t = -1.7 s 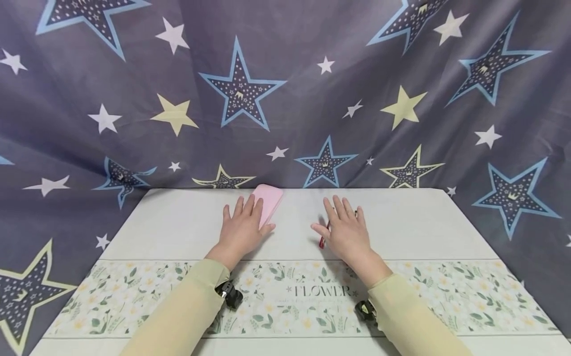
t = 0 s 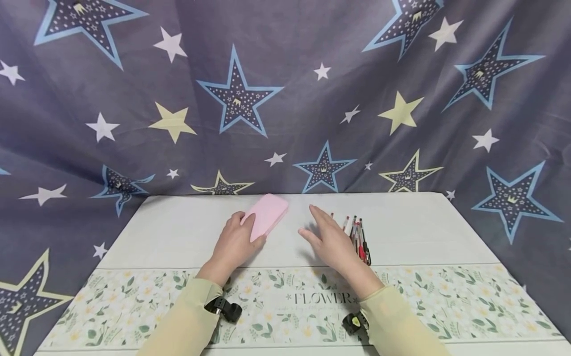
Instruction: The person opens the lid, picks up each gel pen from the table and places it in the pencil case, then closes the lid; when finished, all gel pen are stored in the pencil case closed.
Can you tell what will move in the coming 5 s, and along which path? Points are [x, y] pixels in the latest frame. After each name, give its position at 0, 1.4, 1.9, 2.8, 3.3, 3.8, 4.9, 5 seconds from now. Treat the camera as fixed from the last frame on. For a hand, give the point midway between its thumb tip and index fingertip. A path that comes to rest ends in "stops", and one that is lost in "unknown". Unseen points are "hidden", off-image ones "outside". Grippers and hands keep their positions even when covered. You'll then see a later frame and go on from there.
pink pencil case: [263, 217] [276, 225] [276, 227] [271, 232] stops
left hand: [253, 223] [262, 232] [264, 233] [262, 232] stops
right hand: [300, 216] [293, 222] [289, 227] [279, 229] stops

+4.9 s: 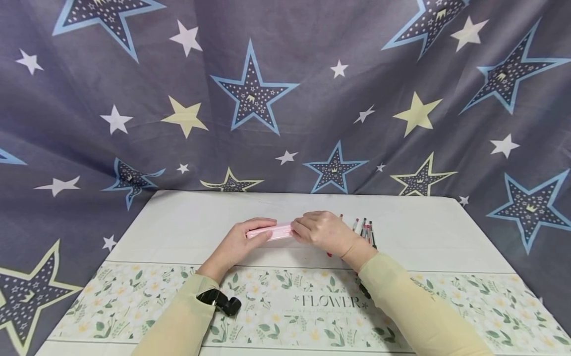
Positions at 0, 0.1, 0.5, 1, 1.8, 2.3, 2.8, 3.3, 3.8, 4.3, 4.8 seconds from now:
pink pencil case: [278, 231] [278, 231] [278, 231] [281, 231] [288, 239] [288, 239] [286, 232] [284, 230] [284, 229] [279, 236] [278, 236]
left hand: [269, 228] [269, 228] [268, 227] [269, 229] [274, 237] [265, 223] [249, 210] [244, 208] stops
right hand: [288, 227] [287, 227] [286, 228] [290, 225] [307, 223] [320, 221] [332, 216] [340, 218] [342, 219] [337, 220] [334, 223]

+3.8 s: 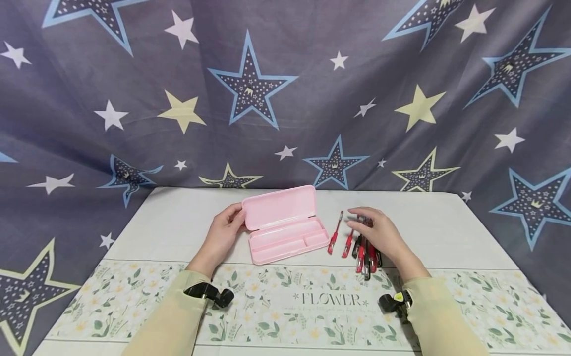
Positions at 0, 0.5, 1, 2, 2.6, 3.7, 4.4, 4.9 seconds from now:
pink pencil case: [284, 226] [279, 233] [278, 234] [279, 233] [272, 231] stops
left hand: [243, 207] [240, 206] [239, 207] [239, 208] [233, 206] stops
right hand: [342, 216] [337, 217] [335, 220] [336, 225] [339, 226] [340, 229] [343, 228] [347, 218]

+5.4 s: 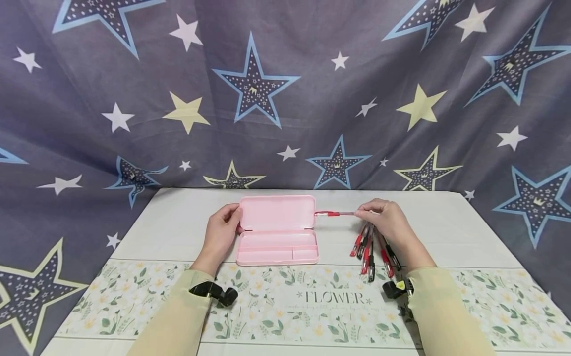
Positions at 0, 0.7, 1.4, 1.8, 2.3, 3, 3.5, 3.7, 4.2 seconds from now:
red gel pen: [337, 214] [321, 214] [291, 226] [280, 231] [272, 237] [272, 242] stops
right hand: [350, 212] [335, 211] [306, 222] [295, 226] [286, 232] stops

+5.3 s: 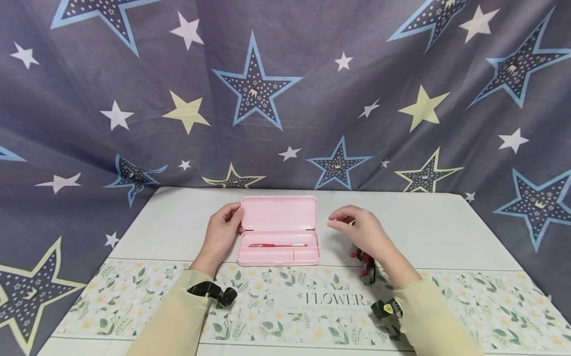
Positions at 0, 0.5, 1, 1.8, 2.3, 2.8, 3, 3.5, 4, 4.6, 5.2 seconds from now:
red gel pen: hidden hidden [369, 251] [369, 251] [368, 252] [362, 252] [357, 250] [353, 249] [350, 248] [351, 233] [346, 224]
red gel pen: [362, 236] [362, 236] [362, 236] [362, 236] [362, 236] [359, 237] [355, 234] [354, 233] stops
black gel pen: hidden hidden [365, 243] [365, 243] [365, 243] [363, 242] [360, 239] [358, 238] stops
right hand: [323, 221] [343, 217] [361, 215] [365, 222] [362, 227] [363, 230] [363, 232] [363, 234] [367, 237] [368, 226] [366, 219]

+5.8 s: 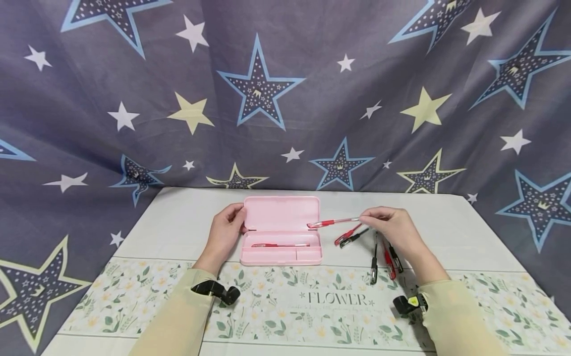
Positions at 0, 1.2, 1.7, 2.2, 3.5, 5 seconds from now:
red gel pen: [333, 222] [291, 226] [278, 234] [277, 239] stops
right hand: [354, 216] [313, 221] [299, 229] [297, 235] [307, 230] [374, 222]

